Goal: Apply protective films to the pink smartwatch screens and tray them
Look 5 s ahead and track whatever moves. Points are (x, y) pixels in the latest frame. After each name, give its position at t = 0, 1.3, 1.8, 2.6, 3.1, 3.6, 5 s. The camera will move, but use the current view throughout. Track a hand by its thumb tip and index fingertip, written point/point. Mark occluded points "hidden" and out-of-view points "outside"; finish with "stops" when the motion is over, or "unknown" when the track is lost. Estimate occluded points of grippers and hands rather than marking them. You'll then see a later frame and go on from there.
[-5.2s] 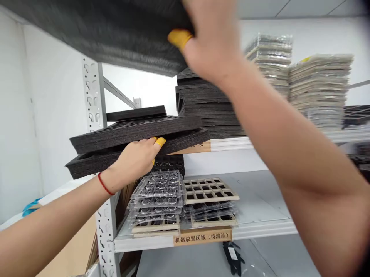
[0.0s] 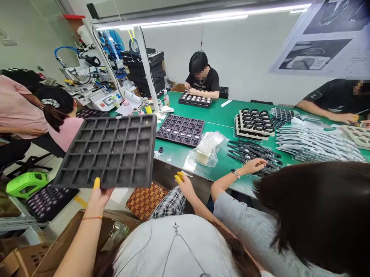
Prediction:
black foam grid tray: (110, 152) (177, 128) stops
pink smartwatch with printed film: hidden (160, 150) (160, 150) (160, 150) (160, 148) (158, 140) (160, 133)
left hand: (108, 165)/(112, 163) (161, 147)/(164, 148) (141, 144)/(143, 141) (148, 148)/(149, 140) (148, 143)/(150, 135) (146, 143)/(147, 133) (151, 140)/(150, 132)

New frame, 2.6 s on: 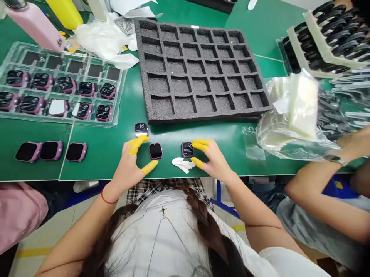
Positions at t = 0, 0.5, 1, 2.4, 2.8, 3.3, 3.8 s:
black foam grid tray: (199, 71) (199, 71) (199, 71) (199, 71) (199, 71) (199, 71) (205, 77)
pink smartwatch with printed film: (141, 130) (142, 134) (143, 139) (172, 139) (177, 143) (179, 142) (157, 63)
pink smartwatch with printed film: (187, 149) (189, 147) (192, 133) (176, 67) stops
left hand: (151, 156)/(146, 134) (141, 140)/(137, 115) (141, 147)/(133, 116) (173, 146)/(175, 119) (178, 148)/(179, 123) (173, 144)/(175, 115) (156, 102)/(148, 85)
right hand: (192, 158)/(190, 148) (189, 153)/(186, 138) (190, 142)/(189, 121) (175, 129)/(173, 132) (179, 119)/(177, 133) (180, 123)/(175, 132) (253, 109)/(248, 111)

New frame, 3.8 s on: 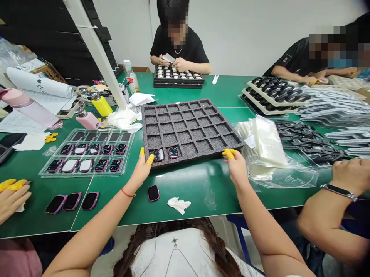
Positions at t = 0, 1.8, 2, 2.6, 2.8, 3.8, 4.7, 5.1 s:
black foam grid tray: (186, 131) (182, 118) (173, 133) stops
small white wiping cloth: (179, 205) (179, 205) (179, 205) (171, 196) (168, 176) (155, 196) (161, 191) (167, 201)
left hand: (152, 153)/(147, 142) (145, 136)/(142, 128) (149, 172)/(147, 157) (156, 199)/(152, 177) (158, 200)/(152, 176) stops
right hand: (224, 149)/(224, 149) (222, 144)/(223, 137) (190, 191)/(187, 184) (174, 198)/(170, 198) (171, 182)/(165, 181) (158, 197)/(156, 199) (164, 195)/(161, 197) (172, 205)/(165, 203)

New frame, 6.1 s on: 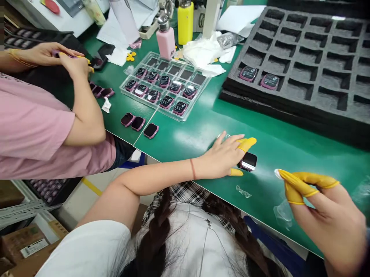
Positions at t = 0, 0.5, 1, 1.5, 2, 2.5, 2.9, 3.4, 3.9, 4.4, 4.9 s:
pink smartwatch: (151, 131) (151, 129) (216, 161) (220, 158) (232, 155) stops
pink smartwatch: (138, 123) (138, 123) (138, 123) (138, 123) (138, 123) (138, 123) (138, 123) (139, 122) (213, 162) stops
small white wiping cloth: (279, 174) (249, 167) (248, 168) (251, 165) (234, 163) (231, 163) (241, 173) (236, 173) (227, 173) (219, 158) (215, 171)
left hand: (234, 165)/(250, 145) (150, 136)/(158, 119) (213, 165)/(224, 145) (217, 163)/(228, 141) (223, 162)/(239, 139) (226, 159)/(237, 141) (220, 159)/(235, 137) (140, 125)/(144, 114) (207, 167)/(220, 148) (208, 168)/(218, 145) (209, 169)/(217, 145)
right hand: (290, 187)/(285, 171) (258, 178)/(248, 169) (255, 176)/(245, 166) (258, 173)/(251, 163) (240, 169)/(234, 166) (237, 170)/(235, 178) (252, 188)/(241, 181) (241, 181)/(235, 177) (233, 181)/(225, 174) (226, 163)/(219, 160) (220, 180)/(213, 175)

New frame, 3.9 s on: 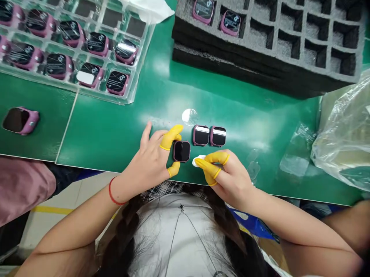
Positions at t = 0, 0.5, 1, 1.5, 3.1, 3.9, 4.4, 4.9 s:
pink smartwatch: (182, 151) (182, 152) (183, 151) (183, 152) (179, 127) stops
pink smartwatch: (20, 121) (20, 121) (20, 121) (20, 121) (13, 125) (188, 162) (187, 161) (187, 164)
small white wiping cloth: (198, 161) (186, 145) (186, 161) (190, 151) (193, 165) (206, 161) (184, 167) (199, 158)
left hand: (176, 158)/(185, 134) (178, 159)/(182, 130) (179, 160)/(181, 130) (178, 160)/(181, 131) (14, 135)/(19, 109) (182, 169)/(187, 140) (183, 170)/(186, 145) (184, 169)/(188, 143)
right hand: (206, 167)/(196, 164) (195, 149)/(187, 147) (193, 171)/(184, 166) (195, 161)/(187, 155) (203, 175)/(196, 173) (211, 166)/(202, 159) (192, 177)/(185, 174) (207, 164)/(200, 160)

